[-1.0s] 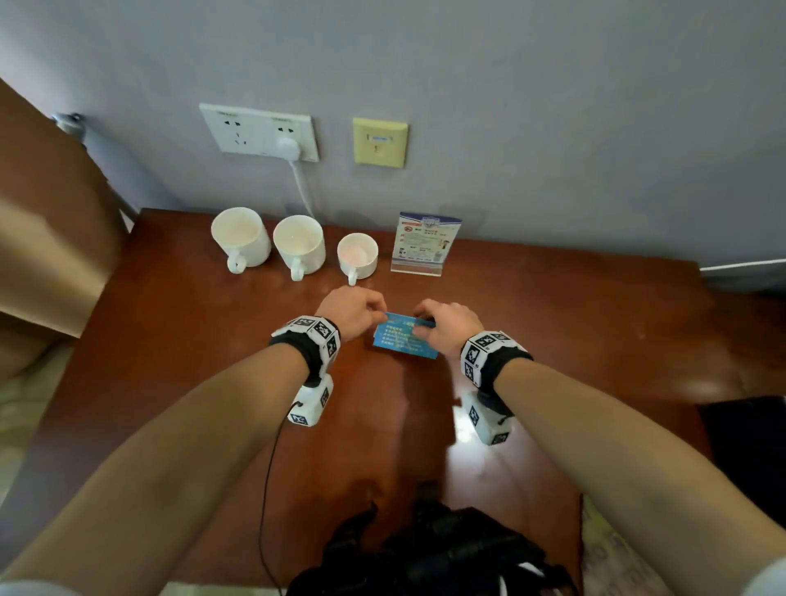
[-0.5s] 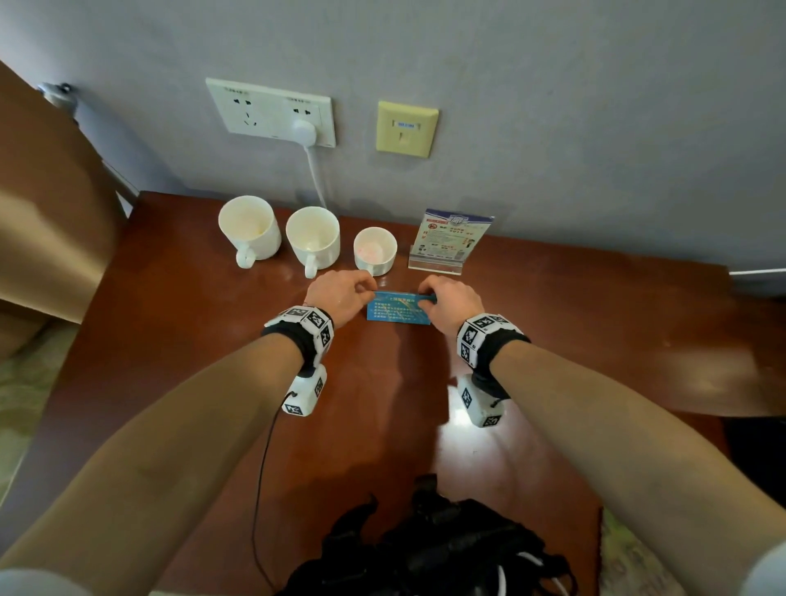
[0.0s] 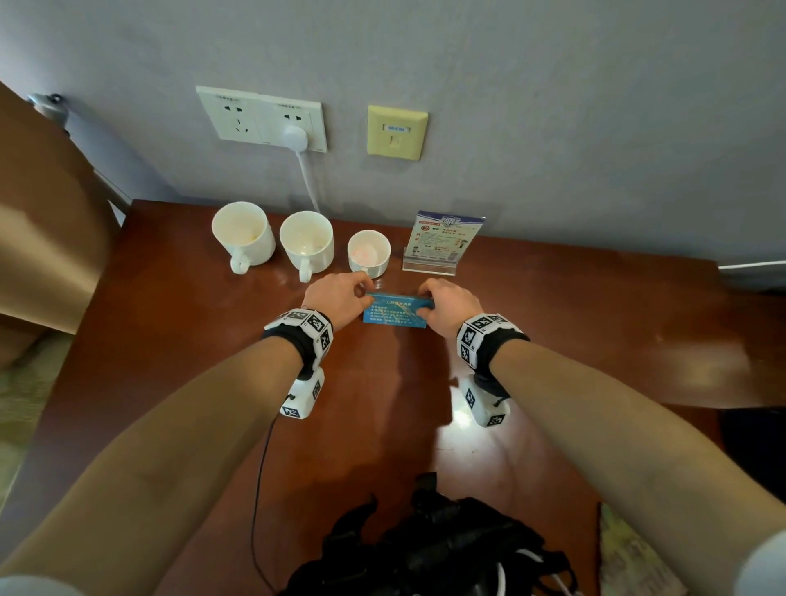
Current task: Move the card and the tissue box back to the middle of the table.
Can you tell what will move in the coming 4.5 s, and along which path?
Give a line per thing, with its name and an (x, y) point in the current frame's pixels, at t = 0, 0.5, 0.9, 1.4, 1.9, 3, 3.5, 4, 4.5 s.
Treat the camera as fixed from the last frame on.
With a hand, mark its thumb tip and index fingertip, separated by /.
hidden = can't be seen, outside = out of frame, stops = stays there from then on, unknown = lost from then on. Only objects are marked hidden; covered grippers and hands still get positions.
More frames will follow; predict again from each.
dark blue tissue box: (757, 449) (757, 449) (757, 449) (714, 432) (690, 407) (488, 328) (499, 358) (493, 363) (499, 329)
left hand: (372, 293)/(370, 287) (402, 289)/(396, 270) (537, 315)/(532, 286) (749, 419)/(750, 384) (760, 415)/(765, 381) (511, 381)/(504, 331) (511, 427)/(506, 356) (505, 441)/(514, 354) (515, 376)/(530, 298)
right hand: (419, 307)/(420, 292) (469, 313)/(477, 287) (622, 343)/(633, 312) outside outside (564, 371)/(556, 315) (581, 428)/(578, 377) (578, 441)/(568, 354) (583, 385)/(567, 302)

